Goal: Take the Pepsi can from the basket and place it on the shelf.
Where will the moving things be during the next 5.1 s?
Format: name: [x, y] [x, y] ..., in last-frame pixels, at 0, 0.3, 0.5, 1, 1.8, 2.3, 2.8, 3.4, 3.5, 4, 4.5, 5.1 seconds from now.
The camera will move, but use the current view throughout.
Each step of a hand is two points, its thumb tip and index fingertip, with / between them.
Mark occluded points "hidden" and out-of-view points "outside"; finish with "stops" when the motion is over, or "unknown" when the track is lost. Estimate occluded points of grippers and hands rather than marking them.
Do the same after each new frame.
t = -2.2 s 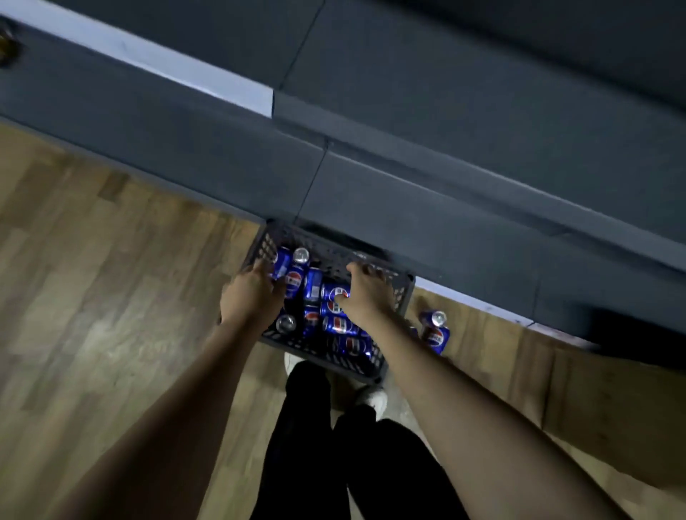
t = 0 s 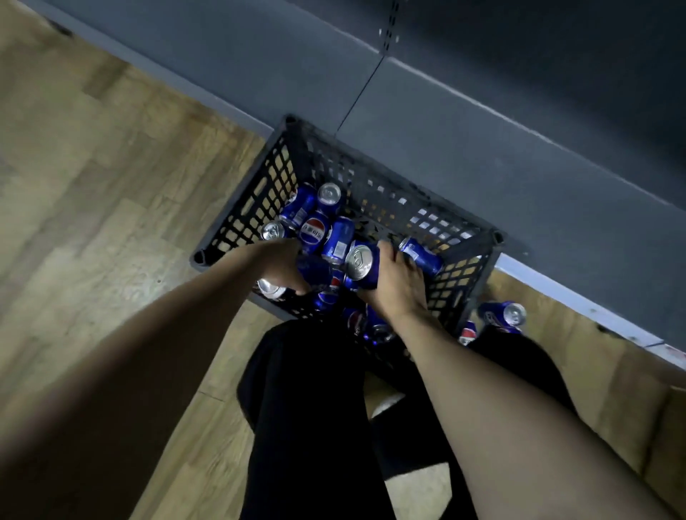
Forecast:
blue Pepsi can: [364, 265] [435, 196] outside hidden hidden hidden hidden hidden hidden hidden hidden hidden
blue Pepsi can: [311, 270] [324, 178] outside hidden hidden hidden hidden hidden hidden hidden hidden hidden
left hand: [311, 290]/[303, 266] [325, 220]/[299, 169] outside unknown
right hand: [348, 288]/[380, 242] [393, 247]/[449, 165] [545, 109]/outside unknown

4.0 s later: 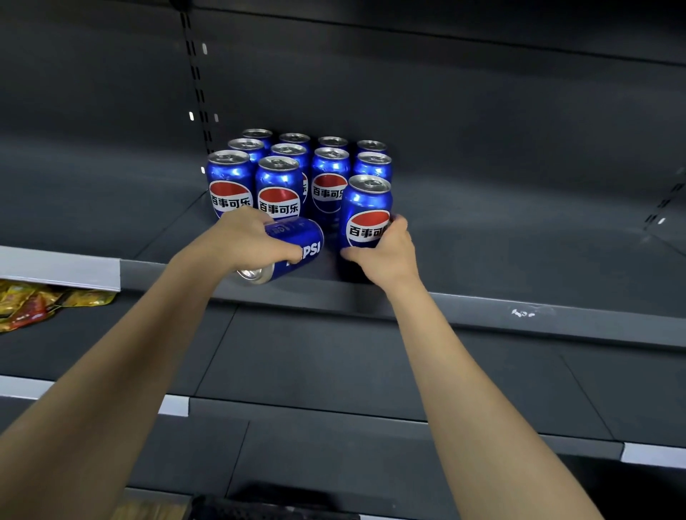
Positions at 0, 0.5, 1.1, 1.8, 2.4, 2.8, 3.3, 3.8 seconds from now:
blue Pepsi can: [367, 220] [369, 206] [358, 208] [329, 204] stops
blue Pepsi can: [282, 248] [284, 248] [285, 247] [257, 247] [311, 248] [380, 231] [406, 217] [383, 227]
left hand: [298, 255]/[283, 247] [305, 257]/[284, 239] [303, 258]/[285, 247] [271, 255]/[258, 247] [319, 272]/[301, 224] [386, 261]/[363, 201] [415, 250]/[390, 191] [383, 256]/[368, 208]
right hand: [343, 249]/[383, 217] [342, 234]/[380, 215] [331, 235]/[370, 214] [310, 245]/[342, 218] [353, 244]/[373, 215] [430, 219]/[422, 219] [419, 231]/[423, 202] [367, 232]/[396, 197]

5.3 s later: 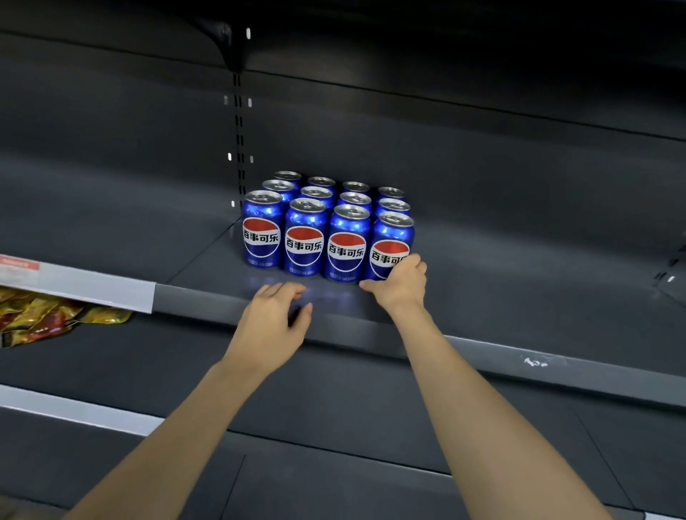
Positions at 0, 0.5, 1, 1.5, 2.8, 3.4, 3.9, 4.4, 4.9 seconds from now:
left hand: [305, 304]/[301, 292] [305, 305]/[300, 291] [303, 324]/[300, 306] outside outside outside outside outside outside
right hand: [359, 282]/[402, 261] [355, 279]/[400, 260] [361, 275]/[425, 253] [294, 474]/[325, 437] outside outside outside outside outside

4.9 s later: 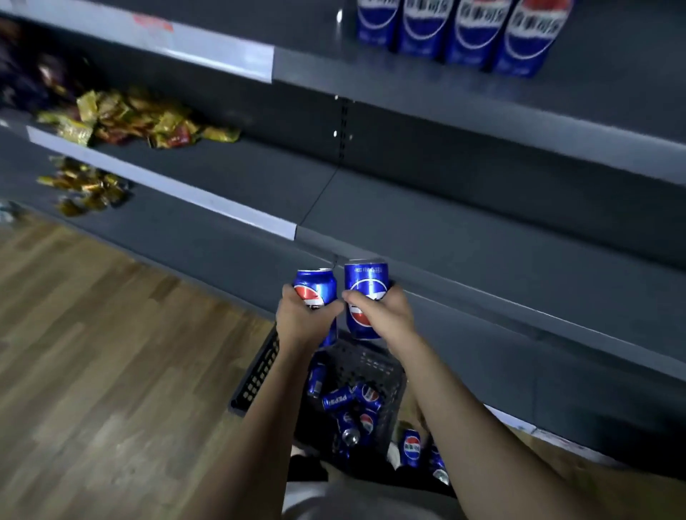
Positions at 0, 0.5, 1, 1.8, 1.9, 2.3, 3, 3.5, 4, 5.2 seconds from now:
blue Pepsi can: [366, 299] [419, 217] [558, 110] [664, 35] [654, 38] [655, 42] [648, 39] [643, 40] [643, 37] [598, 10]
blue Pepsi can: [316, 303] [351, 208] [500, 77] outside outside outside outside outside outside outside
left hand: [340, 302]/[311, 296] [386, 228]/[357, 199] [508, 125]/[465, 85] [615, 47]/outside [607, 47]/outside [593, 59]/outside [592, 60]/outside [592, 60]/outside [594, 60]/outside [590, 65]/outside
right hand: [344, 294]/[365, 288] [392, 206]/[417, 201] [512, 99]/[548, 88] [622, 24]/[664, 9] [612, 33]/[655, 15] [593, 70]/[647, 37] [624, 63]/outside [631, 33]/outside [587, 48]/[681, 40] [557, 52]/[596, 36]

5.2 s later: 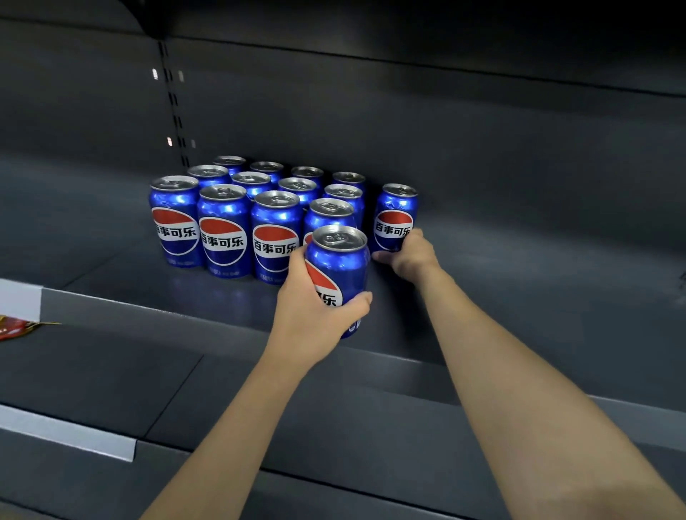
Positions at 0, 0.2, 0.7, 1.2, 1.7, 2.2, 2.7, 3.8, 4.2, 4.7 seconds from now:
blue Pepsi can: [394, 222] [386, 215] stops
blue Pepsi can: [338, 279] [338, 278] [338, 278] [345, 277] [384, 279] [427, 239] [422, 221] stops
left hand: [369, 299]/[328, 244] [370, 298]/[328, 243] [369, 300]/[329, 246] [389, 314]/[334, 248] [373, 319]/[344, 246] [367, 261]/[357, 235] [373, 253]/[359, 223] [371, 261]/[363, 229] [359, 306]/[355, 287] [225, 484]/[227, 479]
right hand: [371, 254]/[402, 237] [365, 248]/[397, 229] [371, 246]/[405, 233] [369, 252]/[369, 256] [372, 297]/[405, 264] [418, 247]/[445, 231] [415, 230]/[443, 213] [409, 246]/[435, 239] [407, 234]/[434, 222] [276, 438]/[296, 410]

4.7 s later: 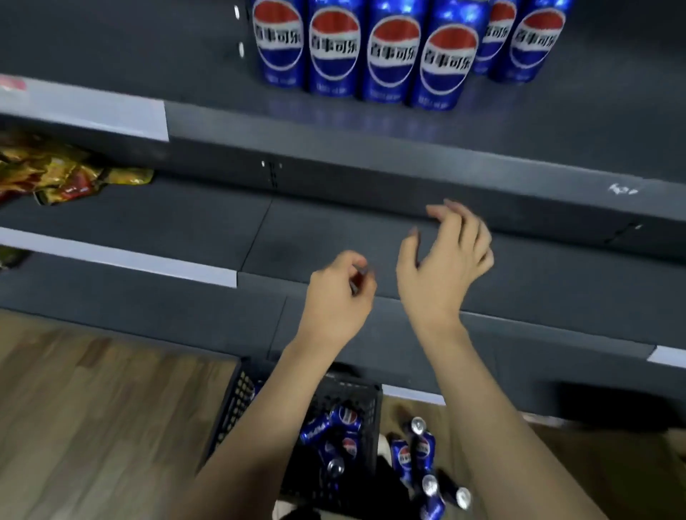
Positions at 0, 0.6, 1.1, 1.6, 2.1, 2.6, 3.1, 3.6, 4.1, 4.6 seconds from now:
blue Pepsi can: hidden [288, 415] [288, 415] [288, 415] [289, 420] [292, 421] [309, 426] [316, 417] [329, 386] [347, 315]
blue Pepsi can: [316, 429] [316, 429] [316, 429] [316, 429] [313, 428] [293, 449] [286, 452] [281, 438] [268, 409] [268, 313]
left hand: [368, 270]/[367, 268] [286, 430]/[283, 424] [295, 450]/[282, 449] [304, 445]/[292, 446] [317, 426]/[309, 415] [290, 447]/[283, 440] [286, 457]/[274, 448] [281, 449]/[266, 419] [270, 445]/[251, 404] [253, 365]/[253, 309]
right hand: [415, 232]/[429, 212] [321, 436]/[328, 407] [322, 442]/[319, 421] [305, 425]/[291, 412] [295, 410]/[277, 409] [303, 419]/[281, 411] [314, 424]/[298, 416] [324, 422]/[302, 404] [340, 397]/[322, 366] [353, 334]/[349, 293]

